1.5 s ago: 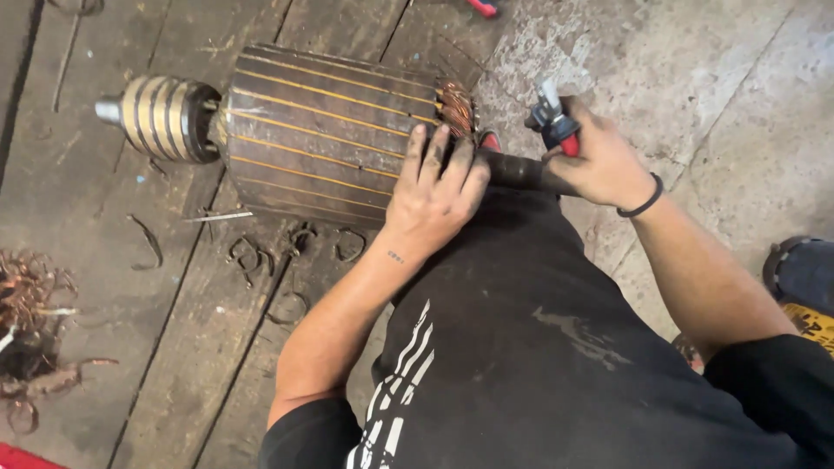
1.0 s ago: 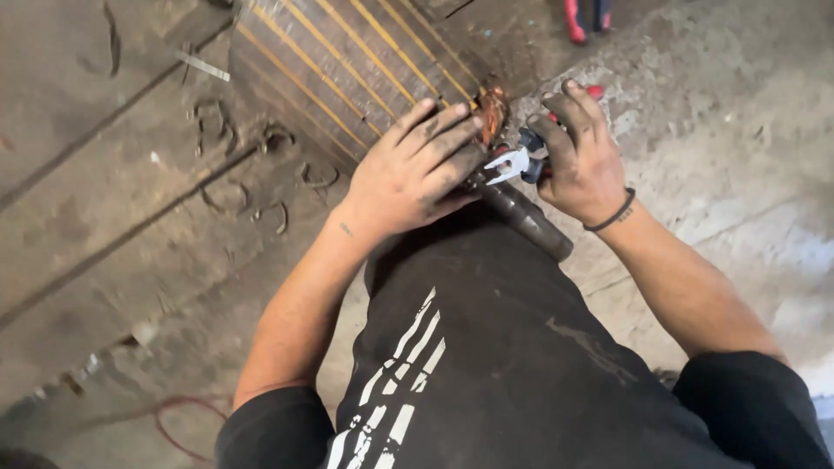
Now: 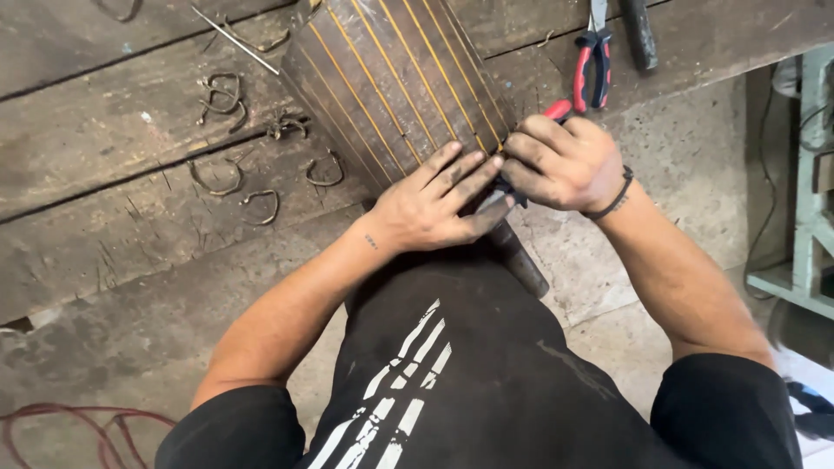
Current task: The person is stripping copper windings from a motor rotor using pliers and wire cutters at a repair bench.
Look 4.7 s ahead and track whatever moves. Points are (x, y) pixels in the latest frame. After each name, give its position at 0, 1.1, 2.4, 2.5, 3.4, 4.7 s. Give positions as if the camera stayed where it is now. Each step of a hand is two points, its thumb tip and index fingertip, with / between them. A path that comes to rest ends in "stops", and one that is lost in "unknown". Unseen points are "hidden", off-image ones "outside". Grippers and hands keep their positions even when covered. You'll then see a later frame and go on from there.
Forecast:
motor rotor with copper windings: (395, 89) (415, 64) (407, 99) (403, 99) (397, 101) (426, 80)
red and black combination pliers: (524, 169) (640, 210) (533, 190) (536, 192) (534, 211) (549, 246)
left hand: (497, 224)/(511, 210) (505, 212)/(523, 165) (495, 209)/(516, 176) (493, 208)/(514, 177) (496, 222)/(509, 196) (509, 218)/(490, 213)
right hand: (512, 167)/(510, 166) (634, 217)/(629, 213) (557, 179)/(536, 160) (556, 179)/(536, 162) (494, 222)/(530, 185) (520, 298)/(523, 257)

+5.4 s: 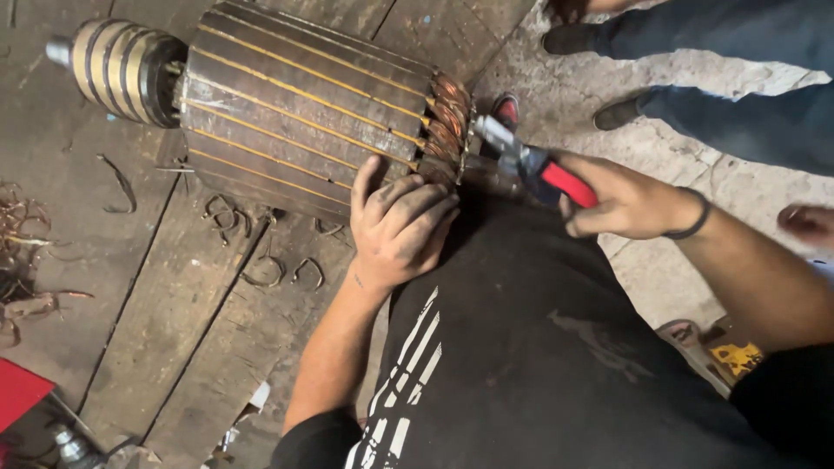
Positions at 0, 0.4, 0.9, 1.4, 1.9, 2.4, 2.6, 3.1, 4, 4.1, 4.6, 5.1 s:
motor rotor with copper windings: (310, 112) (306, 117) (295, 126) (289, 125) (284, 124) (290, 123) (288, 118) (310, 93) (274, 109) (287, 107) (307, 125) (313, 117)
red and black combination pliers: (534, 163) (525, 217) (527, 237) (505, 252) (508, 252) (496, 249) (498, 243) (488, 218) (479, 228) (496, 233) (534, 207) (525, 61)
left hand: (457, 210)/(456, 202) (426, 224)/(433, 210) (425, 241)/(435, 226) (415, 251)/(430, 238) (402, 262)/(415, 252) (414, 259)/(425, 246) (406, 200)/(407, 181) (422, 102)/(414, 51) (442, 188)/(429, 162) (441, 180)/(420, 161) (433, 181)/(428, 168) (433, 164)/(419, 154)
right hand: (568, 236)/(549, 188) (586, 268)/(544, 236) (565, 298)/(543, 244) (533, 314)/(524, 236) (520, 319)/(516, 265) (487, 292)/(491, 248) (484, 278)/(481, 244) (469, 264)/(480, 230) (477, 258)/(488, 215) (491, 261)/(502, 218) (501, 251)/(513, 208) (520, 107)/(526, 65)

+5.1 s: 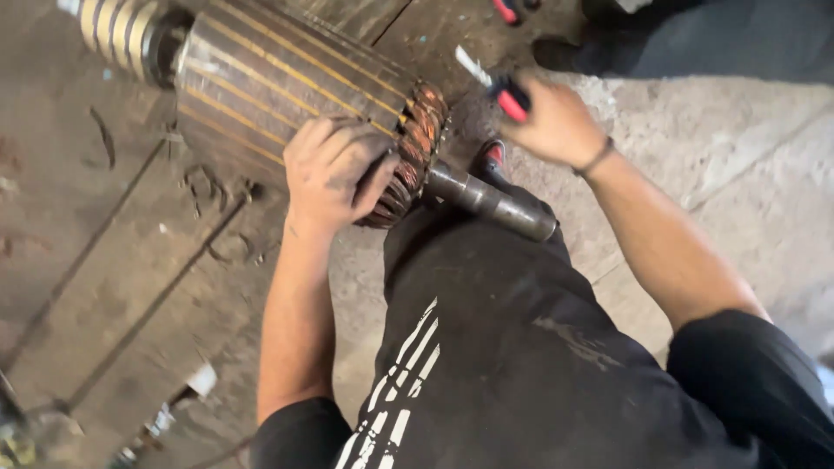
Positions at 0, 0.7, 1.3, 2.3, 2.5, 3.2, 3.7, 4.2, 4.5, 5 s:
motor rotor with copper windings: (293, 100) (291, 84) (299, 95) (294, 92) (313, 72) (287, 96) (284, 108) (283, 108) (286, 102) (288, 102)
red and black combination pliers: (502, 90) (434, 20) stops
left hand: (395, 159)/(386, 149) (396, 166)/(382, 150) (398, 167)/(387, 158) (419, 137)/(413, 124) (416, 147)/(419, 132) (391, 161)/(400, 147) (379, 168)/(393, 150) (375, 168)/(389, 160) (401, 157)/(388, 150) (383, 165)/(403, 135)
right hand: (491, 130)/(501, 94) (409, 189)/(424, 102) (430, 180)/(436, 83) (454, 175)/(465, 166) (460, 165)/(472, 158) (445, 175)/(452, 171) (444, 188)/(459, 183) (428, 189)/(439, 185) (435, 182)/(446, 190) (438, 200)/(461, 196)

